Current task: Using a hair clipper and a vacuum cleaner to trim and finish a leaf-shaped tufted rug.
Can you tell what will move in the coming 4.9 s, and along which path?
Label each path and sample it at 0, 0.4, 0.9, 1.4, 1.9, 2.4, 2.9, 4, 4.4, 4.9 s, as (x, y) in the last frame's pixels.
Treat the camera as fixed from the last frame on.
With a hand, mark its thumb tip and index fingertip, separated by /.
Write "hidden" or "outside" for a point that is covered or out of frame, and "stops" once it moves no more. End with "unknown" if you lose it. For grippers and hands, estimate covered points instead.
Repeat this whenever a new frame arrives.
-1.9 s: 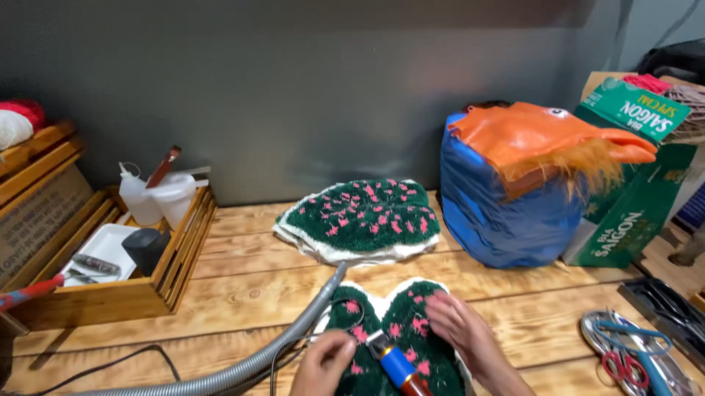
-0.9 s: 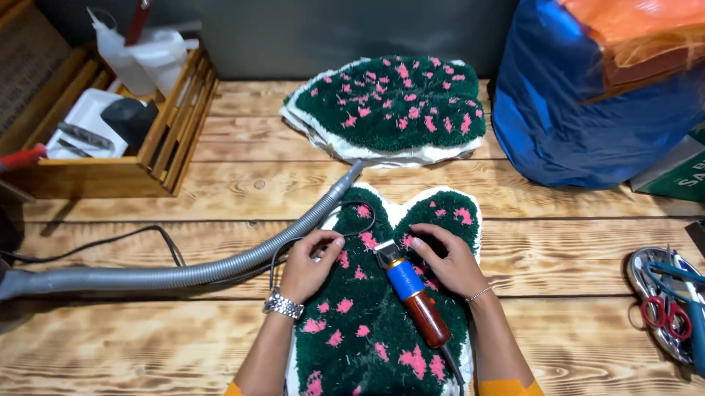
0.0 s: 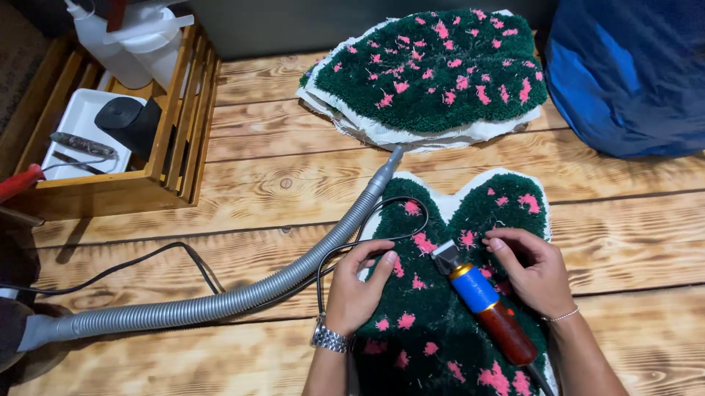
blue and dark red corded hair clipper: (483, 299) (483, 299) (483, 299) (483, 299) (467, 365) (467, 327) (471, 313) (446, 338) (444, 319) (449, 309)
left hand: (393, 257)/(393, 245) (406, 295)/(403, 278) (401, 303)/(397, 287) (387, 279)/(379, 266) (356, 280)/(353, 269) (349, 289)/(345, 282) (346, 307)/(341, 301) (439, 321)/(423, 296) (339, 292)/(326, 276) (221, 289)/(207, 282)
right hand: (494, 244)/(488, 234) (515, 275)/(507, 264) (494, 285)/(485, 277) (470, 278)/(464, 270) (430, 337)/(443, 295) (477, 303)/(441, 277) (478, 279)/(487, 308) (452, 270)/(442, 280) (463, 261)/(451, 275) (476, 259)/(461, 267)

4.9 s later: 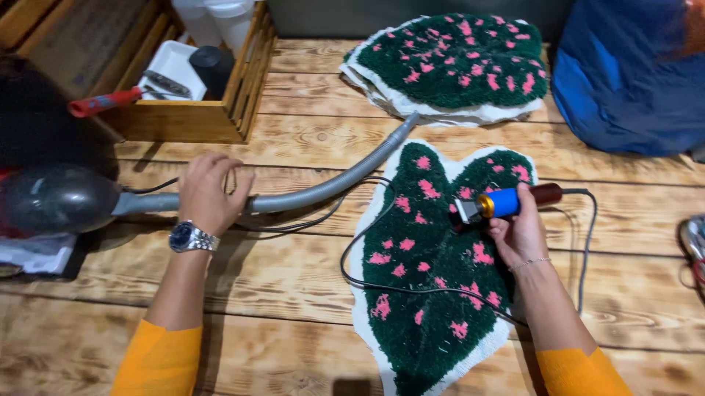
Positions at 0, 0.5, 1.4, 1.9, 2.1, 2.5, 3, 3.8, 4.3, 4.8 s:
blue and dark red corded hair clipper: (511, 201) (503, 209) (482, 209) (484, 217) (493, 225) (556, 216) (575, 198) (578, 190) (579, 202) (579, 205)
red handheld vacuum cleaner with gray hose: (57, 200) (76, 201) (35, 237) (196, 260) (210, 270) (210, 216) (258, 184) (266, 173) (239, 172) (244, 168)
left hand: (251, 174)/(238, 165) (44, 175)/(15, 163) outside (122, 201)/(117, 232) (152, 205)/(147, 232) (154, 151)/(143, 183) (232, 111)/(202, 138) (237, 118)/(214, 143) (200, 125)/(179, 140) (206, 137)/(186, 143)
right hand: (524, 185)/(503, 194) (528, 190)/(509, 201) (508, 188)/(491, 200) (506, 181)/(485, 192) (516, 187)/(488, 191) (579, 185)/(564, 169) (596, 172)/(593, 159) (601, 160)/(597, 147) (599, 172)/(579, 165) (586, 176)/(568, 169)

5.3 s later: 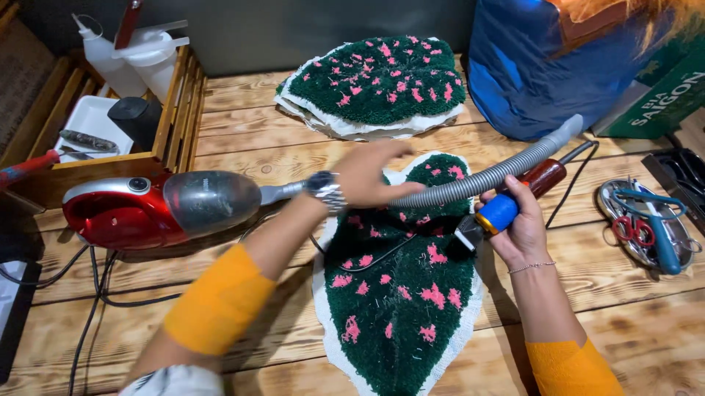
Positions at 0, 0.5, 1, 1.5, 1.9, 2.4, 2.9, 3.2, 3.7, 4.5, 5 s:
blue and dark red corded hair clipper: (511, 202) (521, 212) (514, 227) (441, 210) (440, 202) (471, 192) (484, 199) (519, 214) (504, 178) (513, 198) (519, 196)
red handheld vacuum cleaner with gray hose: (196, 205) (207, 199) (200, 190) (195, 187) (193, 187) (193, 187) (192, 188) (186, 194) (200, 187) (209, 183) (207, 181)
left hand: (413, 187)/(404, 153) (459, 122)/(480, 111) (426, 148)/(440, 155) (415, 159)/(403, 143) (411, 220)/(419, 216) (379, 201)/(369, 200) (377, 207)/(372, 206) (399, 211)/(393, 210) (422, 191)/(411, 185) (424, 183)/(417, 181) (403, 186)/(399, 198)
right hand: (512, 179)/(502, 179) (515, 197)/(512, 186) (501, 217)/(492, 200) (416, 203)/(418, 194) (417, 192)/(417, 185) (458, 172)/(461, 173) (472, 181)/(473, 183) (504, 195)/(505, 195) (508, 160)/(500, 165) (525, 175)/(513, 184) (534, 176)/(519, 190)

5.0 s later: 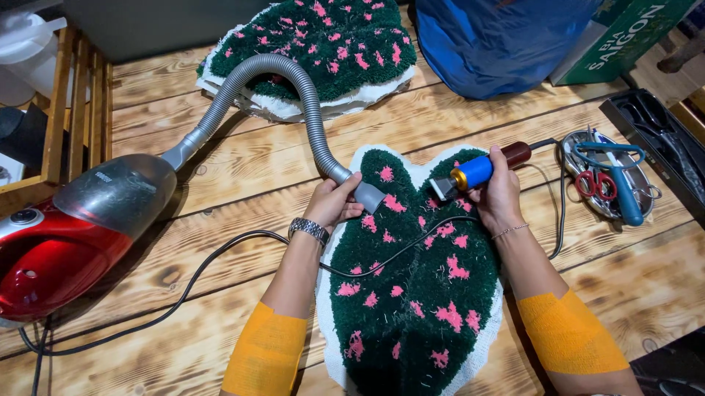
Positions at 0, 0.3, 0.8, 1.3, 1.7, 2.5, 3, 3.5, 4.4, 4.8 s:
blue and dark red corded hair clipper: (483, 169) (494, 174) (502, 176) (501, 181) (485, 182) (487, 185) (459, 189) (455, 191) (490, 233) (484, 215)
left hand: (358, 174)/(355, 185) (375, 172)/(371, 182) (377, 163)/(375, 174) (373, 173)/(370, 183) (368, 171)/(368, 180) (359, 168)/(359, 177) (354, 168)/(355, 178) (361, 169)/(359, 179) (364, 170)/(362, 179) (358, 168)/(358, 177)
right hand: (497, 147)/(481, 162) (510, 150)/(489, 162) (513, 151)/(500, 163) (503, 169)/(503, 174) (485, 172)/(486, 175) (488, 173)/(488, 179) (460, 182)/(463, 187) (455, 183)/(459, 186) (508, 219)/(502, 232) (491, 209)/(487, 207)

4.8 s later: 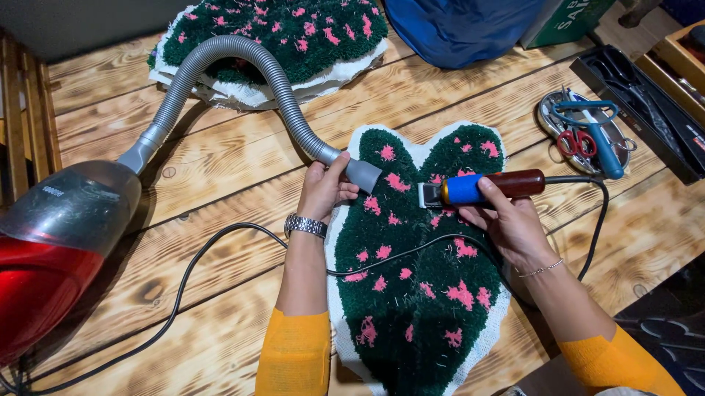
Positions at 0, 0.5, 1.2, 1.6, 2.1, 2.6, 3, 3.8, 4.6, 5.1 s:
blue and dark red corded hair clipper: (479, 189) (458, 188) (456, 185) (445, 176) (470, 156) (449, 138) (438, 136) (421, 132) (433, 125) (443, 153)
right hand: (486, 183)/(481, 181) (459, 184)/(465, 177) (457, 179)/(467, 172) (447, 169)/(454, 166) (488, 139)/(467, 150) (436, 142)/(440, 139) (430, 139)/(432, 135) (415, 139)/(413, 129) (431, 121)/(432, 128) (440, 145)/(429, 149)

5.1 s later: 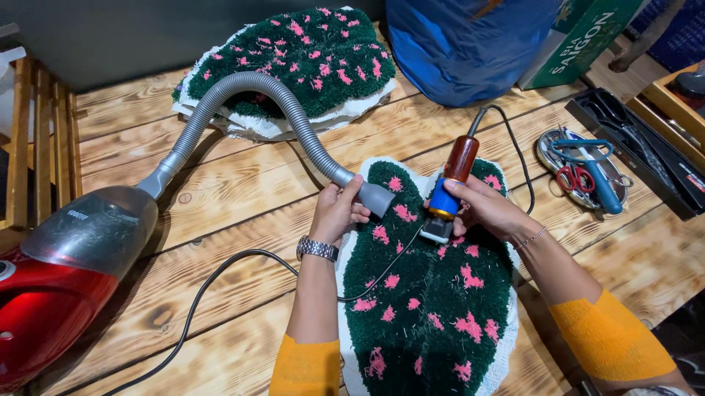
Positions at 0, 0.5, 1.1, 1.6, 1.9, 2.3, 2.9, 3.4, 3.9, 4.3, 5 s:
blue and dark red corded hair clipper: (451, 187) (455, 183) (472, 135) (462, 167) (464, 169) (452, 170) (454, 169) (460, 164) (450, 153) (434, 142) (434, 152)
left hand: (358, 177)/(360, 186) (358, 171)/(362, 180) (367, 177)/(368, 185) (365, 182)/(365, 189) (359, 178)/(360, 185) (360, 178)/(360, 186) (359, 178)/(359, 186) (358, 178)/(357, 186) (359, 178)/(358, 187) (357, 176)/(357, 185) (343, 172)/(355, 174)
right hand: (448, 179)/(437, 183) (450, 160)/(434, 181) (479, 119)/(466, 134) (466, 156)/(456, 166) (466, 160)/(458, 171) (455, 161)/(446, 171) (456, 161)/(448, 169) (462, 155)/(455, 169) (455, 143)/(449, 148) (437, 134)/(434, 136) (446, 142)/(424, 147)

